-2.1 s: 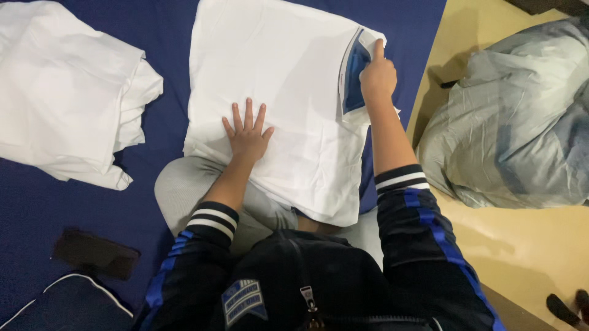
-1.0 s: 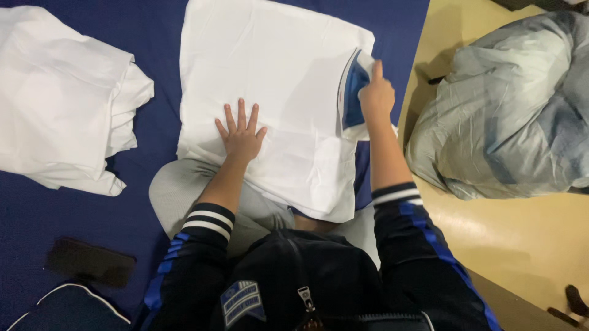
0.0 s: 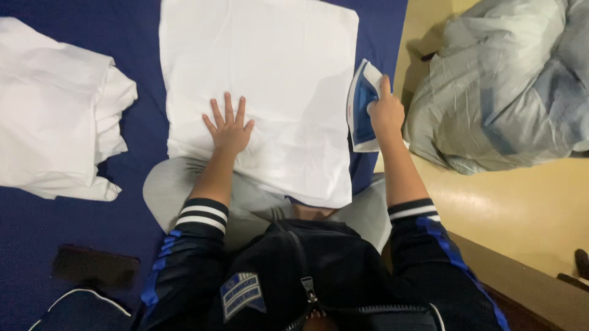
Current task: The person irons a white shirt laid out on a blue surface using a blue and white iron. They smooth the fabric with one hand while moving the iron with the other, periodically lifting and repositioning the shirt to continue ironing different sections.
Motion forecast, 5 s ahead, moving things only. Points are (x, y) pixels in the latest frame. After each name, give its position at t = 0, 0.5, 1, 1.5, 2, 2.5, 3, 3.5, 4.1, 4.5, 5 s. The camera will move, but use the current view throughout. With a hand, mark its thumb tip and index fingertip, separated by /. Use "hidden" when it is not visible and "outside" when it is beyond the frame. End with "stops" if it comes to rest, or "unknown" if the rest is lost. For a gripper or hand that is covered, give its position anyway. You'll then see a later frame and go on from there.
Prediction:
blue and white iron: (370, 108) (374, 114) (376, 101) (382, 97) stops
rectangular white cloth (shirt): (260, 90) (260, 90) (262, 101) (265, 106) (266, 90) (260, 62) (264, 76) (258, 76) (259, 74) (260, 69) (256, 68)
left hand: (253, 123)/(243, 102) (210, 109)/(189, 95) (186, 106)/(161, 93) (183, 86)/(171, 82) (180, 30)/(178, 28) outside (203, 124)/(189, 119) (175, 149)/(164, 147) (173, 121)/(167, 122) (176, 55)/(170, 56) (167, 49)/(162, 52)
right hand: (377, 104)/(384, 80) (384, 111)/(388, 86) (383, 99)/(387, 71) (339, 60)/(354, 36) (358, 24)/(369, 21) (357, 7)/outside (337, 136)/(350, 122) (344, 147)/(350, 142) (336, 131)/(346, 119) (330, 58)/(349, 49) (337, 47)/(341, 47)

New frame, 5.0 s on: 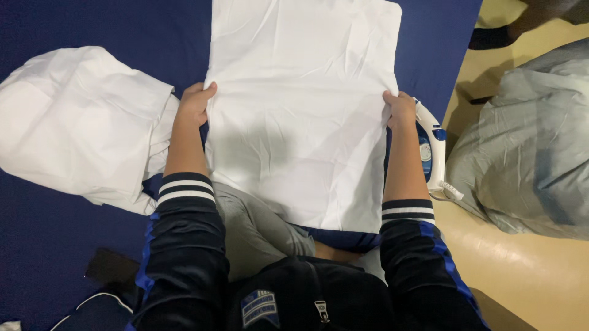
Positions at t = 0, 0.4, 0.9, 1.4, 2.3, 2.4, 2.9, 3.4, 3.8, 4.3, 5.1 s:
rectangular white cloth (shirt): (300, 103) (301, 103) (300, 103) (300, 104) (301, 110) (300, 107) (298, 102) (301, 102) (302, 111) (309, 92) (303, 109)
left hand: (220, 82)/(215, 83) (219, 78)/(216, 77) (217, 77)/(219, 78) (225, 83)/(210, 83) (240, 65)/(230, 70) (235, 59)/(232, 66) (209, 48)/(210, 52) (212, 47)/(209, 46) (226, 31)/(203, 5) (222, 19)/outside (218, 111)/(205, 98)
right hand: (385, 91)/(389, 91) (387, 84)/(392, 84) (387, 81)/(389, 81) (393, 77)/(394, 78) (380, 73)/(392, 74) (381, 73)/(389, 75) (395, 59)/(404, 74) (399, 60)/(410, 63) (383, 44)/(412, 16) (400, 29)/(419, 5) (359, 120)/(376, 102)

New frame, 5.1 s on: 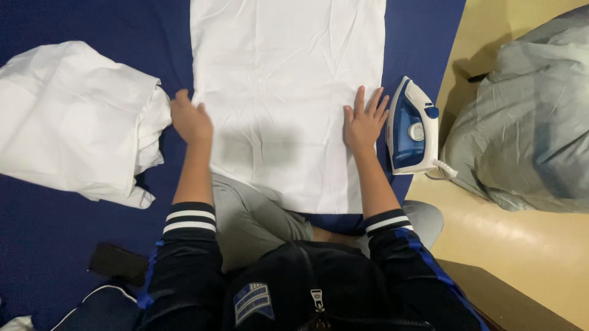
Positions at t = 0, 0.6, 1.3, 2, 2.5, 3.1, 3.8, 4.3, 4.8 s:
blue and white iron: (413, 129) (413, 129) (412, 123) (354, 141) (355, 120) (354, 110) (362, 126) (365, 101) (357, 89)
left hand: (204, 105)/(189, 93) (270, 115)/(263, 93) (300, 159)/(298, 135) (300, 163)/(298, 140) outside outside (265, 130)/(257, 108) (264, 129)/(248, 106) (265, 129)/(248, 104)
right hand: (345, 106)/(361, 86) (320, 134)/(332, 113) (417, 118)/(434, 107) (351, 126)/(363, 106) (356, 108)/(366, 88) (359, 101)/(370, 80) (368, 119)/(380, 97) (374, 94)/(383, 70) (368, 79)/(375, 55)

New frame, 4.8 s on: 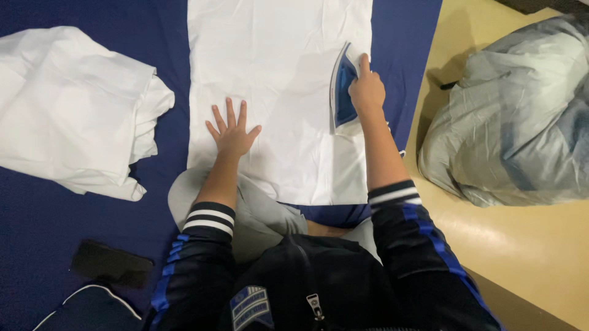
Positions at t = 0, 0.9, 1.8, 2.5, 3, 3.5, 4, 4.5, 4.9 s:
blue and white iron: (351, 89) (330, 127) (314, 88) (297, 107) (291, 85) (270, 78) (259, 89) (242, 101) (232, 110)
left hand: (261, 127)/(245, 102) (262, 126)/(245, 104) (259, 127)/(244, 103) (259, 127)/(245, 104) (242, 117)/(228, 98) (239, 114)/(225, 95) (230, 120)/(219, 100) (225, 127)/(214, 107) (221, 130)/(207, 111)
right hand: (360, 82)/(365, 60) (335, 120)/(338, 97) (319, 84)/(323, 58) (302, 103)/(305, 77) (295, 81)/(296, 55) (280, 74)/(273, 47) (265, 82)/(261, 54) (248, 97)/(239, 69) (238, 107)/(225, 79)

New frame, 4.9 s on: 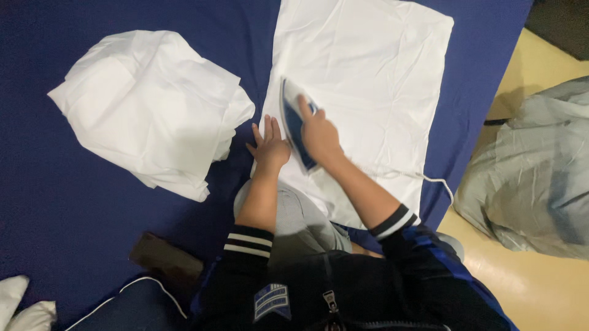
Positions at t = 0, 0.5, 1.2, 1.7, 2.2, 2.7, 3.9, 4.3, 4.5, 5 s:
blue and white iron: (302, 124) (292, 106) (323, 177) (331, 157) (336, 133) (344, 114) (379, 120) (384, 112) (390, 125) (396, 113)
left hand: (284, 140)/(272, 120) (279, 133)/(268, 113) (266, 136)/(255, 109) (304, 150)/(297, 118) (308, 144)/(298, 120) (313, 142)/(297, 118) (320, 144)/(313, 121) stops
right hand: (308, 122)/(301, 94) (302, 103)/(294, 75) (326, 170)/(314, 147) (337, 155)/(332, 128) (345, 134)/(344, 104) (358, 114)/(355, 84) (392, 118)/(396, 91) (397, 108)/(404, 82) (400, 125)/(409, 99) (408, 113)/(414, 87)

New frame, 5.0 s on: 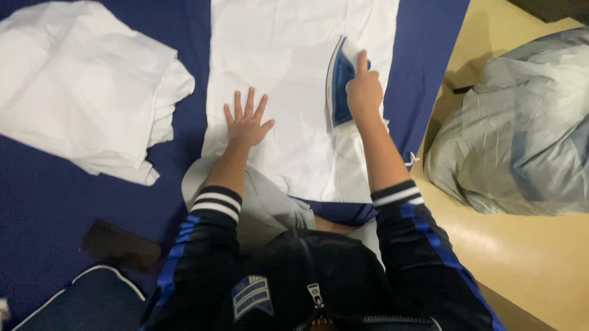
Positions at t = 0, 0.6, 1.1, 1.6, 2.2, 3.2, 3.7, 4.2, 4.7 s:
blue and white iron: (348, 84) (359, 92) (370, 87) (380, 92) (384, 93) (368, 112) (353, 128) (347, 124) (338, 115)
right hand: (359, 83)/(363, 55) (370, 91)/(378, 65) (383, 85)/(392, 58) (395, 84)/(404, 57) (397, 87)/(409, 61) (378, 108)/(386, 82) (360, 124)/(368, 99) (357, 120)/(362, 93) (349, 113)/(354, 85)

